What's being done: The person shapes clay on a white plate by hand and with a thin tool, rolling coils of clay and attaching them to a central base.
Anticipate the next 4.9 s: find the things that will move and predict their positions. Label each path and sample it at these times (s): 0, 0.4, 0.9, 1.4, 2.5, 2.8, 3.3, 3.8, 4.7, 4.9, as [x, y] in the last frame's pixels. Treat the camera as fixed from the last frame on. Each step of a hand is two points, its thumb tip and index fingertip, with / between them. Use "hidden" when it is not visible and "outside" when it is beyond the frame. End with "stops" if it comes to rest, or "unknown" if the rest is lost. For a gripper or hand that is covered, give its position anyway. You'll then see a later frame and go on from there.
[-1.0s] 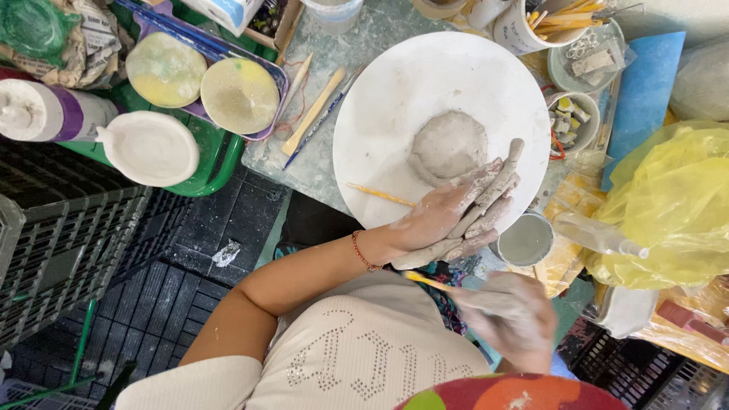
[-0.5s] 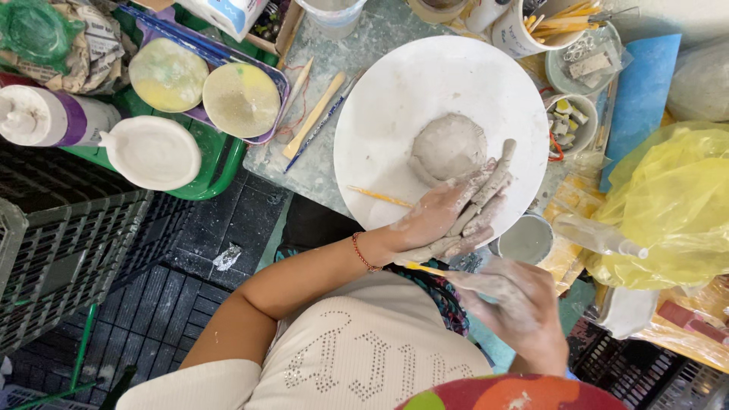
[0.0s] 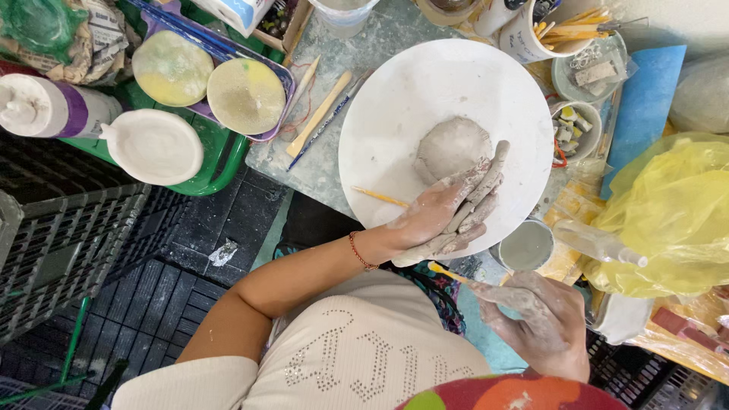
yellow-tipped sculpting tool: [461, 279] [463, 277] [450, 270] [460, 273] [506, 232] [511, 226] [503, 233] [520, 275] [518, 279] [511, 269]
long clay coil: [464, 214] [463, 218] [456, 219] [447, 217] [410, 127] [390, 133] stops
short clay coil: [507, 297] [513, 292] [494, 280] [503, 290] [477, 248] [484, 243] [479, 246] [467, 254] [458, 258] [452, 257]
left hand: [471, 175]/[496, 177] [480, 183]/[508, 198] [475, 176]/[495, 205] [471, 172]/[490, 200] [417, 136]/[406, 133] [401, 125]/[366, 88] [476, 236]/[488, 213] [484, 224]/[493, 251] [468, 235]/[482, 251] [466, 232]/[478, 244]
right hand: [469, 288]/[481, 281] [479, 285]/[494, 281] [467, 285]/[483, 276] [471, 281]/[487, 275] [502, 241]/[515, 242] [511, 238]/[526, 241] [509, 247]/[531, 249] [532, 287]/[551, 289] [529, 288]/[558, 298] [516, 276]/[540, 282]

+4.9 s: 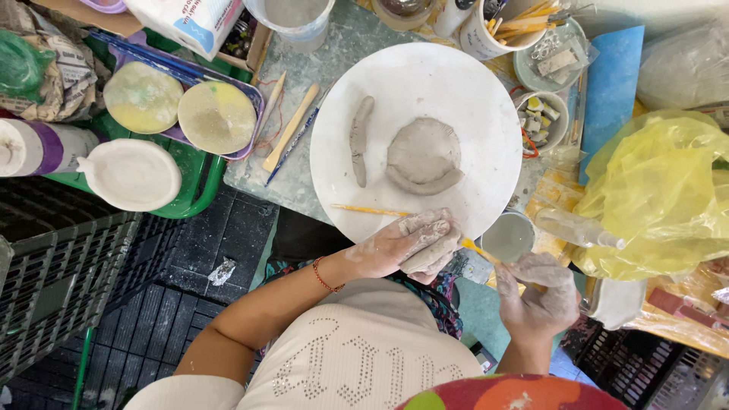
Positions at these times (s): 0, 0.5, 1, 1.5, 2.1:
yellow-tipped sculpting tool: [491, 259] [478, 264] [496, 247] [499, 251] [582, 304]
short clay coil: [431, 253] [427, 247] [414, 241] [383, 151] hidden
left hand: [440, 227]/[455, 237] [435, 223]/[448, 236] [426, 216]/[441, 225] [389, 139]/[378, 123] [432, 165]/[458, 137]
right hand: [497, 265]/[520, 269] [492, 271]/[513, 276] [504, 249]/[519, 255] [505, 263]/[519, 264] [574, 282]/[582, 290]

